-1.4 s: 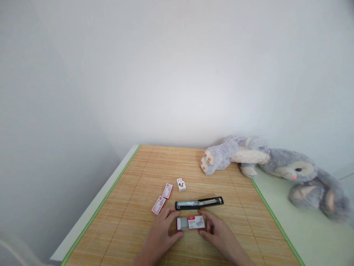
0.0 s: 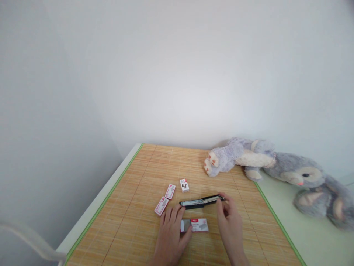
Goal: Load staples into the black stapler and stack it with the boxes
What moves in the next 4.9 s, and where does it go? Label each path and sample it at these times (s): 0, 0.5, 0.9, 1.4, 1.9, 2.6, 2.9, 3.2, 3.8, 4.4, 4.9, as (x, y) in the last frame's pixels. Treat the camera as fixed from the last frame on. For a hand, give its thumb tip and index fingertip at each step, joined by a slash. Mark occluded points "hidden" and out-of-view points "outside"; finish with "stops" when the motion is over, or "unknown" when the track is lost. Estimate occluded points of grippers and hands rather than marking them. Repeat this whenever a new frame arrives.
black stapler: (201, 202) (205, 202) (205, 202) (204, 202) (204, 202) (207, 203) (198, 205) (191, 204) (206, 202) (224, 213) (224, 213)
red and white staple box with gray picture: (197, 225) (197, 225) (187, 226) (185, 224) (196, 224) (194, 226) (194, 226) (194, 226) (171, 217) (171, 211) (173, 212)
small white box with stapler picture: (184, 185) (184, 185) (184, 185) (184, 185) (184, 185) (184, 185) (184, 185) (184, 185) (184, 185) (184, 185) (175, 194)
left hand: (188, 227)/(187, 209) (192, 233)/(188, 209) (186, 235)/(186, 212) (182, 232)/(182, 222) (186, 234)/(187, 221) (197, 227)/(193, 208) (196, 227)/(193, 208) (196, 228)/(193, 215) (172, 218)/(170, 210) (171, 211)/(173, 195) (172, 212)/(176, 195)
right hand: (217, 202)/(218, 195) (188, 204)/(189, 205) (186, 209)/(186, 210) (186, 226)/(184, 227) (203, 233)/(198, 223) (223, 202)/(219, 196) (201, 204)/(204, 201) (190, 209)/(191, 203) (203, 205)/(203, 200) (187, 192)/(182, 182) (182, 202)/(178, 185)

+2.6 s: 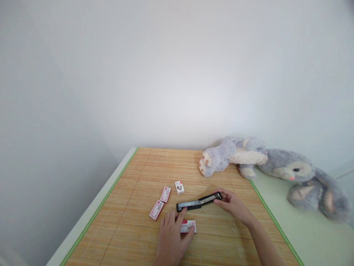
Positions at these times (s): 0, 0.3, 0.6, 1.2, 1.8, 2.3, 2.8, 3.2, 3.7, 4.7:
black stapler: (199, 202) (190, 205) (182, 204) (195, 201) (203, 210) (203, 210) (199, 210) (179, 206) (164, 203) (149, 201)
red and white staple box with gray picture: (189, 226) (189, 226) (189, 226) (166, 219) (166, 213) (168, 214) (167, 211) (169, 208) (159, 206) (144, 205)
white staple box with red border: (165, 194) (165, 194) (165, 194) (165, 194) (166, 193) (162, 191) (163, 190) (163, 191) (154, 191) (140, 187)
small white box with stapler picture: (179, 187) (179, 187) (179, 187) (179, 187) (179, 186) (170, 195) (170, 195) (171, 195) (161, 193) (146, 189)
left hand: (191, 227)/(187, 208) (190, 227)/(188, 209) (191, 228)/(188, 215) (167, 220)/(165, 212) (166, 212)/(167, 196) (167, 213)/(170, 196) (167, 212)/(167, 195) (167, 208)/(170, 195) (156, 207)/(160, 194) (142, 201)/(145, 190)
right hand: (216, 200)/(213, 195) (194, 203)/(198, 200) (184, 209)/(185, 204) (197, 204)/(198, 200) (182, 193)/(176, 183) (176, 203)/(172, 187) (195, 204)/(200, 204) (181, 227)/(181, 214) (164, 224)/(166, 212) (149, 219)/(152, 201)

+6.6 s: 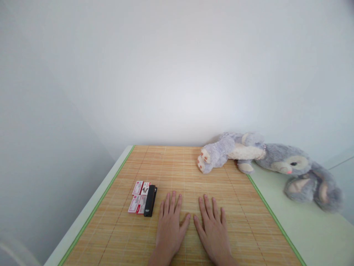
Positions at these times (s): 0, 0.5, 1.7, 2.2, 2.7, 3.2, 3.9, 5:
black stapler: (150, 201) (150, 201) (150, 201) (150, 201) (150, 201) (150, 201) (150, 201) (154, 191)
left hand: (186, 214)/(182, 195) (186, 214)/(182, 195) (186, 214)/(183, 195) (186, 214)/(184, 196) (185, 215)/(185, 197) (185, 215)/(185, 197) (184, 215)/(185, 197) (184, 231)/(188, 212)

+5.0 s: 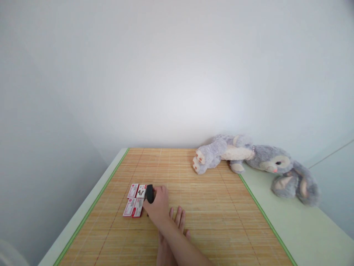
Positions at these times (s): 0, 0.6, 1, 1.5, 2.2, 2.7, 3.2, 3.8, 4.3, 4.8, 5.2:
black stapler: (149, 194) (187, 197) (190, 197) (198, 197) (198, 197) (198, 197) (198, 197) (198, 197) (198, 197) (198, 198) (204, 205)
red and white staple box with gray picture: (138, 208) (138, 208) (138, 208) (138, 208) (186, 220) (193, 219) (188, 221) (192, 222) (201, 225) (196, 223) (196, 223)
silver strip of staples: hidden hidden hidden hidden hidden hidden (189, 220) (196, 219) (196, 222) (195, 221) (191, 207)
left hand: (180, 233)/(184, 214) (187, 220)/(185, 201) (183, 220)/(184, 200) (177, 216)/(181, 199) (183, 226)/(188, 214) (184, 229)/(184, 216) (182, 229)/(182, 217) (182, 229)/(182, 218) (191, 232)/(191, 218) (181, 205)/(180, 193) (190, 215)/(188, 205)
right hand: (150, 200)/(152, 191) (189, 202)/(183, 197) (196, 194)/(192, 187) (221, 201)/(218, 192) (204, 219)/(200, 224) (203, 229)/(199, 214) (193, 220)/(191, 221) (201, 217)/(200, 219) (204, 229)/(199, 221) (198, 223)/(194, 221) (194, 207)/(191, 207)

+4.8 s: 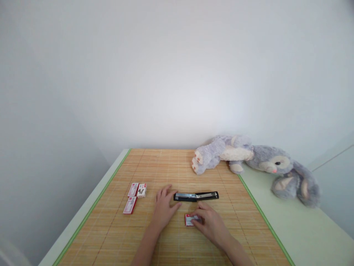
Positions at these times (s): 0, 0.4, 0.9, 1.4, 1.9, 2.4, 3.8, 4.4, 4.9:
black stapler: (196, 197) (201, 204) (200, 204) (201, 204) (189, 203) (192, 202) (191, 210) stops
white staple box with red border: (130, 205) (130, 205) (130, 205) (130, 205) (130, 205) (130, 205) (130, 205) (171, 210) (184, 213)
silver strip of staples: (192, 219) (188, 205) (186, 205) (188, 204) hidden hidden hidden hidden hidden
left hand: (179, 203)/(178, 191) (187, 213)/(186, 203) (187, 212)/(185, 203) (185, 212)/(186, 203) (186, 213)/(185, 203) (174, 217)/(182, 213) (165, 210)/(164, 197) (173, 211)/(169, 199) (186, 228)/(187, 205)
right hand: (194, 221)/(191, 218) (191, 205)/(188, 205) (194, 207)/(192, 208) (219, 206)/(215, 195) (191, 205)/(193, 205) (192, 206)/(191, 201) (193, 204)/(190, 202) stops

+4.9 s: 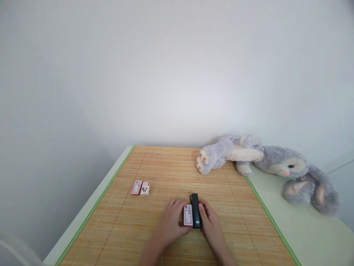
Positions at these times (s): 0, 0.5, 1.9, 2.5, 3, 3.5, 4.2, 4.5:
black stapler: (196, 211) (196, 211) (196, 212) (195, 211) (195, 212) (230, 207) (240, 205) (239, 203)
white staple box with red border: (188, 215) (189, 215) hidden hidden hidden hidden (231, 214) (231, 213)
white staple box with red border: (137, 187) (137, 187) (188, 215) (188, 215) (188, 216) (224, 209) (234, 209) (233, 207)
small white box with stapler picture: (145, 188) (145, 188) (145, 188) (187, 199) (187, 200) (218, 197) (227, 194) (226, 193)
left hand: (191, 231)/(192, 206) (136, 194)/(139, 179) (144, 185)/(143, 183) (187, 195)/(187, 194) (187, 209)/(182, 196) (229, 216)/(214, 193) (227, 214)/(224, 189) (228, 213)/(224, 189)
right hand: (201, 205)/(196, 202) (202, 205)/(197, 202) (193, 231)/(197, 200) (191, 229)/(193, 202) (193, 230)/(194, 201) (232, 225)/(226, 206) (242, 223)/(235, 202) (241, 222)/(234, 204)

